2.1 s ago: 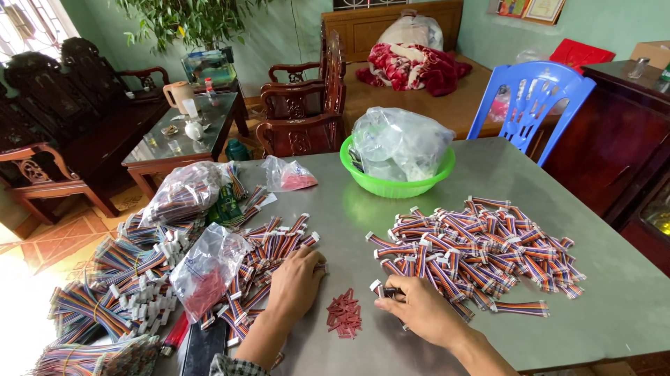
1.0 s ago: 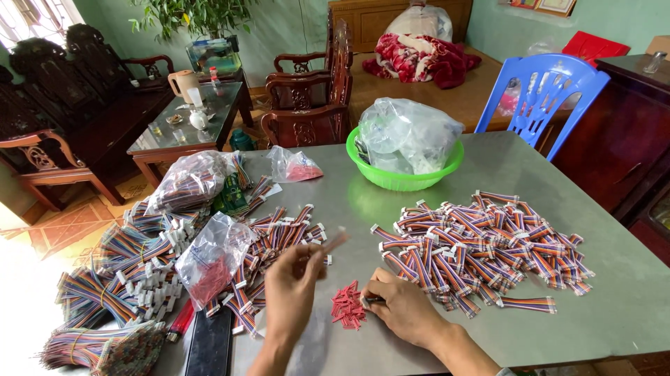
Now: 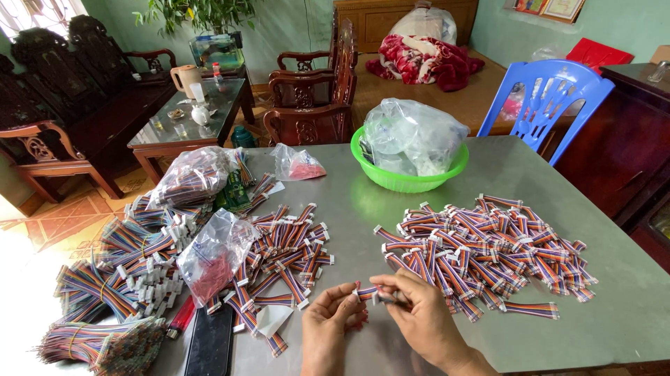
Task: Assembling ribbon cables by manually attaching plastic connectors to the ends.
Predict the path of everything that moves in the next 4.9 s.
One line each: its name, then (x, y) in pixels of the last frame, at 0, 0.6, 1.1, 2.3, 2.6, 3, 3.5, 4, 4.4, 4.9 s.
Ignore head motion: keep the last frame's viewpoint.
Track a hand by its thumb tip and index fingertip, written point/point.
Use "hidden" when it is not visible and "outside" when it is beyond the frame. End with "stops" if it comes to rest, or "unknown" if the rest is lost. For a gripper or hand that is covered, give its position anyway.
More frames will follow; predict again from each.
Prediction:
small black tool with white tip: (388, 299) (375, 296) (376, 302) (369, 300) (383, 296) (401, 289) (384, 309) (383, 295) (380, 301) (374, 295)
multicolored ribbon cable: hidden hidden hidden hidden (311, 229) (356, 275) (369, 299) (364, 297) stops
left hand: (355, 296)/(358, 287) (358, 298)/(357, 291) (364, 301)/(362, 294) (311, 256)/(322, 244) (304, 239)/(316, 231) (334, 284)/(335, 274) (358, 299)/(359, 287) (358, 295)/(360, 287) (362, 300)/(362, 293) (358, 298)/(359, 288)
right hand: (383, 298)/(369, 282) (362, 311)/(360, 280) (374, 304)/(387, 314) (366, 305)/(366, 300) (380, 301)/(363, 291) (382, 290)/(375, 285) (379, 306)/(368, 291) (379, 297)/(390, 309) (376, 303)/(394, 313) (370, 306)/(377, 299)

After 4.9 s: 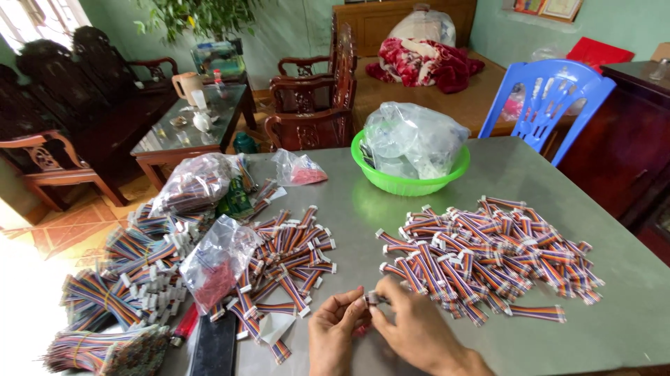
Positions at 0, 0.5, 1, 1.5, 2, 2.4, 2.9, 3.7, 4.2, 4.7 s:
small black tool with white tip: (377, 299) (388, 297) (388, 291) (403, 296) (392, 314) (386, 312) (384, 305) (409, 278) (369, 289) (404, 282)
multicolored ribbon cable: hidden hidden (312, 234) (368, 283) (372, 301) (366, 303) (372, 306) hidden hidden hidden
left hand: (361, 302)/(362, 292) (330, 270)/(334, 266) (307, 241)/(319, 238) (345, 292)/(344, 283) (360, 302)/(362, 291) (363, 304)/(366, 294) (366, 305)/(366, 299) (322, 281)/(322, 272) (321, 265)/(317, 267) (337, 277)/(339, 253)
right hand: (373, 310)/(380, 303) (381, 303)/(376, 297) (387, 295)/(377, 282) (394, 300)/(382, 295) (384, 305)/(376, 290) (371, 312)/(362, 293) (382, 306)/(394, 316) (399, 284)/(399, 266) (366, 296)/(371, 290) (406, 290)/(399, 282)

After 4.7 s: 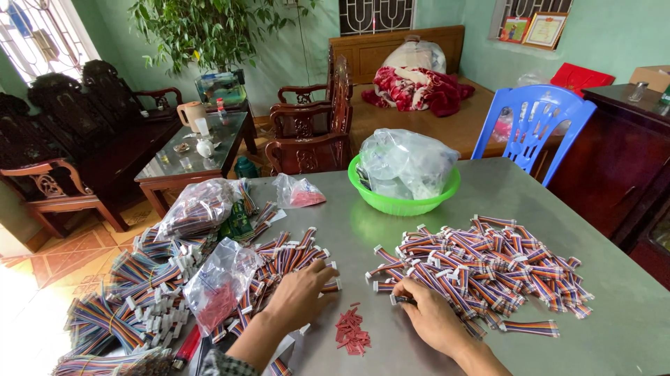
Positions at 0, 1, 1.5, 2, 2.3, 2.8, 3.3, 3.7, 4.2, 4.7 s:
small black tool with white tip: (401, 300) (400, 330) (387, 338) (384, 326) (381, 330) (405, 298) (360, 303) (402, 304) (409, 322) (389, 339)
multicolored ribbon cable: (327, 287) (368, 301) (370, 327) (373, 325) (373, 328) hidden hidden hidden hidden hidden
multicolored ribbon cable: hidden hidden hidden hidden hidden hidden hidden (325, 265) (373, 302) (373, 328)
left hand: (336, 296)/(338, 272) (356, 315)/(351, 306) (366, 326)/(368, 317) (367, 325)/(368, 318) (369, 328)/(368, 322) (315, 296)/(324, 284) (322, 285)/(328, 279) (327, 265)/(323, 264) (361, 316)/(356, 304) (368, 325)/(371, 319)
right hand: (403, 308)/(396, 300) (392, 330)/(383, 304) (376, 337)/(365, 317) (383, 325)/(396, 337) (379, 329)/(391, 339) (396, 303)/(393, 293) (364, 304)/(363, 303) (403, 309)/(389, 304) (399, 323)/(387, 300) (375, 334)/(366, 314)

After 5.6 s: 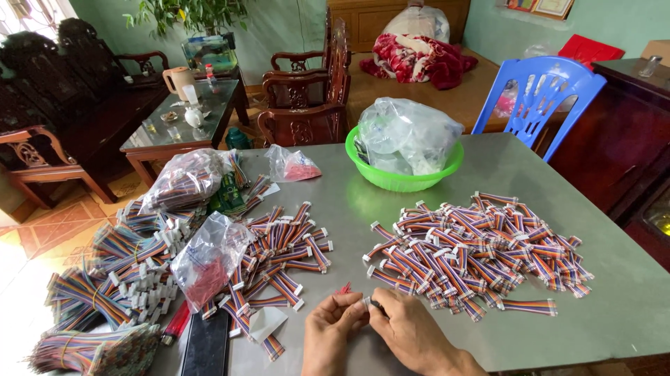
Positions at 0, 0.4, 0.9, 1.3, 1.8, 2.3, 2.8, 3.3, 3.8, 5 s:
small black tool with white tip: (377, 306) (383, 293) (381, 307) (366, 302) (388, 290) (385, 304) (379, 308) (375, 300) (385, 289) (385, 289)
multicolored ribbon cable: (366, 303) (375, 291) hidden hidden hidden hidden hidden hidden hidden hidden
multicolored ribbon cable: hidden hidden (315, 238) (342, 244) (354, 277) (363, 294) (359, 301) (364, 299) (373, 278) hidden
left hand: (362, 304)/(360, 298) (365, 290)/(364, 290) (303, 244)/(313, 245) (318, 249)/(328, 246) (335, 291)/(333, 282) (350, 298)/(350, 289) (357, 300)/(361, 292) (361, 300)/(359, 294) (360, 287)/(365, 281) (338, 276)/(341, 272)
right hand: (373, 307)/(387, 315) (383, 300)/(379, 292) (373, 313)/(370, 311) (363, 308)/(364, 303) (381, 291)/(369, 292) (378, 308)/(367, 281) (360, 308)/(353, 290) (374, 300)/(388, 311) (383, 297)/(380, 289) (376, 298)/(378, 295)

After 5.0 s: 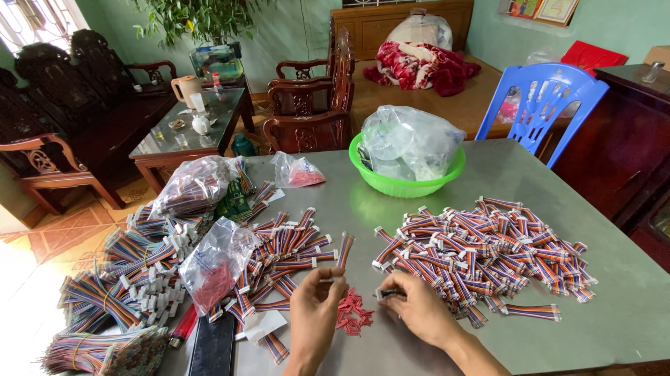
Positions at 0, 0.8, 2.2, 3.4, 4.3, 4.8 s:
small black tool with white tip: (388, 292) (387, 312) (373, 297) (385, 300) (372, 314) (375, 305)
multicolored ribbon cable: (343, 254) (362, 295) (364, 298) hidden hidden hidden
multicolored ribbon cable: (319, 257) (319, 257) (319, 257) (339, 245) (359, 307) (365, 305)
left hand: (342, 279)/(345, 274) (349, 298)/(351, 289) (359, 303)/(360, 296) (322, 266)/(323, 259) (356, 301)/(358, 294) (362, 306)/(360, 299)
right hand: (380, 301)/(381, 298) (375, 298)/(367, 295) (372, 306)/(376, 301) (381, 305)/(378, 302) (368, 313)/(352, 290) (375, 306)/(386, 316)

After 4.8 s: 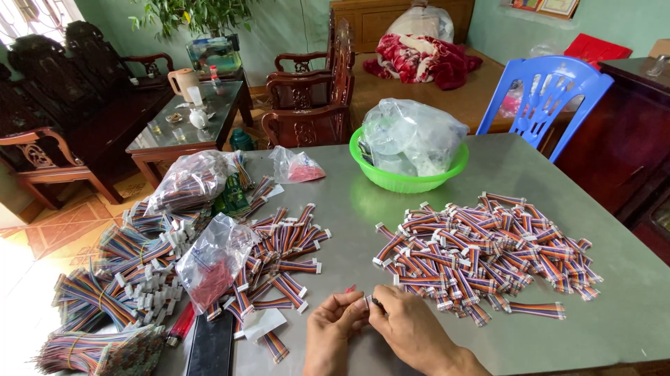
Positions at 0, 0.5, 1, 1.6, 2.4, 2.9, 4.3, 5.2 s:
small black tool with white tip: (376, 303) (384, 288) (377, 307) (397, 293) (384, 309) (378, 302) (378, 309) (392, 307)
multicolored ribbon cable: hidden hidden hidden (350, 259) (363, 302) (366, 301) hidden hidden
multicolored ribbon cable: (299, 266) (299, 266) (299, 266) (299, 266) (299, 266) (299, 266) hidden (358, 284)
left hand: (362, 304)/(360, 297) (353, 293)/(358, 284) (314, 265)/(315, 262) (341, 283)/(338, 272) (359, 300)/(363, 293) (360, 302)/(361, 295) (322, 252)/(325, 246) (344, 292)/(340, 284)
right hand: (375, 304)/(387, 313) (385, 295)/(384, 291) (376, 313)/(369, 307) (392, 300)/(379, 292) (367, 309)/(359, 291) (377, 304)/(390, 314) (366, 321)/(374, 314) (382, 310)/(366, 293)

